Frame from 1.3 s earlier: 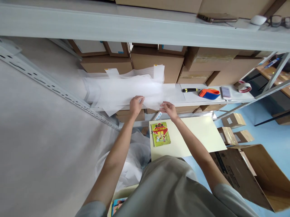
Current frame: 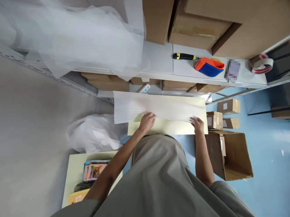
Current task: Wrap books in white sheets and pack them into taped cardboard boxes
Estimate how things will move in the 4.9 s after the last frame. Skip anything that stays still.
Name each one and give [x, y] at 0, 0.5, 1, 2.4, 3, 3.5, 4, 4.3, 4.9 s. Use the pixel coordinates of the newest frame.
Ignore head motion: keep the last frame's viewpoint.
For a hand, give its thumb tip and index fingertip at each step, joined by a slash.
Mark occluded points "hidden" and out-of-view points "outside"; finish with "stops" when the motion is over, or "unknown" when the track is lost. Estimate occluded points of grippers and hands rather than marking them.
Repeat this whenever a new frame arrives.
white foam wrapping sheet: [159, 108] [175, 114] [180, 114] [168, 116] [171, 116] [192, 111] stops
green children's book: [141, 113] [141, 113] [141, 113] [142, 109] [136, 102] [170, 110] [189, 115] [185, 116] [184, 116]
left hand: [154, 118]/[158, 117] [164, 123]/[165, 123] [168, 124]/[166, 120] [135, 117]/[133, 115] [130, 110]/[129, 113] [159, 114]/[157, 118] [180, 122]/[178, 123] [177, 121]/[175, 122] [178, 121]/[173, 122]
right hand: [191, 117]/[193, 118] [195, 118]/[195, 121] [198, 119]/[197, 121] [152, 121]/[152, 122] [149, 121]/[151, 121] [175, 109]/[168, 114] [193, 117]/[192, 119] [189, 118]/[187, 118] [194, 119]/[195, 120]

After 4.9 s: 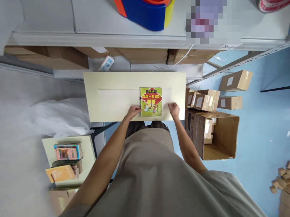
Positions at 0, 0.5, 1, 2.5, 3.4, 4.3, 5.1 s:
white foam wrapping sheet: [133, 101] [124, 100] [119, 99] [110, 99] [102, 105] [107, 103] [106, 99]
green children's book: [151, 102] [149, 102] [146, 101] [140, 100] [123, 104] [123, 104] [115, 105]
left hand: [145, 108]/[142, 109] [143, 109]/[140, 109] [140, 109]/[138, 108] [142, 110]/[142, 107] [123, 115]/[124, 115] [110, 106]/[109, 109] [122, 107]/[123, 101]
right hand: [169, 104]/[170, 106] [157, 106]/[157, 108] [148, 107]/[147, 108] [146, 95]/[149, 91] [119, 95]/[122, 86] [127, 109]/[136, 103] [122, 106]/[126, 106]

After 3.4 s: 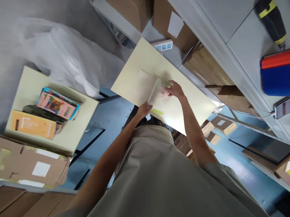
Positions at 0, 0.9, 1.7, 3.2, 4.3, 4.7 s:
white foam wrapping sheet: [158, 95] [155, 95] [159, 92] [146, 72] [150, 69] [150, 69]
green children's book: [161, 98] [158, 98] [156, 96] [145, 74] [148, 71] [148, 71]
left hand: [151, 107]/[151, 107] [145, 91]/[141, 91] [161, 102]/[158, 94] [141, 67]/[140, 61] [83, 141]/[77, 129] [73, 165]/[71, 156]
right hand: [163, 89]/[168, 82] [156, 103]/[167, 102] [163, 102]/[162, 102] [151, 79]/[153, 80] [116, 118]/[120, 110] [90, 155]/[93, 144]

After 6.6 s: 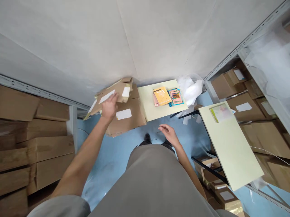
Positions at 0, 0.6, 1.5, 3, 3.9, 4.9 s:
cardboard box with white labels: [109, 96] [182, 91] [258, 136] [266, 142] [253, 144] [246, 141]
left hand: [115, 104]/[118, 95] [193, 80]/[180, 76] [253, 113]/[246, 110] [266, 126]/[254, 126] [251, 131]/[242, 129] [244, 132]/[236, 129]
right hand: [159, 128]/[159, 126] [214, 119]/[210, 116] [263, 158]/[260, 159] outside/[277, 156] [271, 162]/[259, 155] [261, 156]/[247, 152]

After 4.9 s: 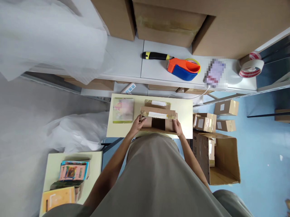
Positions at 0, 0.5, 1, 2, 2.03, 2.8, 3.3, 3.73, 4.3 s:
orange and blue tape dispenser: [184, 69] [184, 69] [184, 69] [184, 69] [184, 69] [182, 68] [169, 93] [151, 118] [137, 131]
left hand: [147, 118]/[145, 116] [147, 133]/[141, 113] [146, 120]/[145, 114] [144, 115]/[144, 114] [144, 115]/[145, 114] [166, 81]/[168, 77] [160, 109]/[159, 106] [141, 133]/[140, 130] [102, 134]/[113, 125]
right hand: [174, 118]/[171, 116] [174, 129]/[178, 114] [172, 122]/[172, 116] [172, 117]/[172, 111] [172, 117]/[172, 111] [181, 75]/[186, 65] [166, 101]/[171, 98] [142, 130]/[148, 123] [130, 143]/[138, 133]

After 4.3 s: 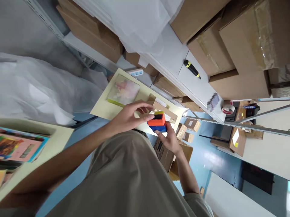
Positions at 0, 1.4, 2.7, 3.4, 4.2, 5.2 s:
cardboard box with white labels: [161, 110] [157, 114] [161, 115] [162, 117] stops
orange and blue tape dispenser: [157, 122] [168, 117] [170, 120] [166, 119] [171, 122] [180, 127]
left hand: [154, 115]/[154, 109] [147, 106]/[145, 109] [153, 118]/[157, 111] [155, 112]/[151, 109] [153, 109]/[151, 110] [153, 108]/[151, 110]
right hand: [155, 130]/[159, 124] [163, 116]/[175, 123] [168, 121]/[176, 123] [165, 120]/[168, 118] [174, 123]/[174, 123] [177, 128]/[178, 128]

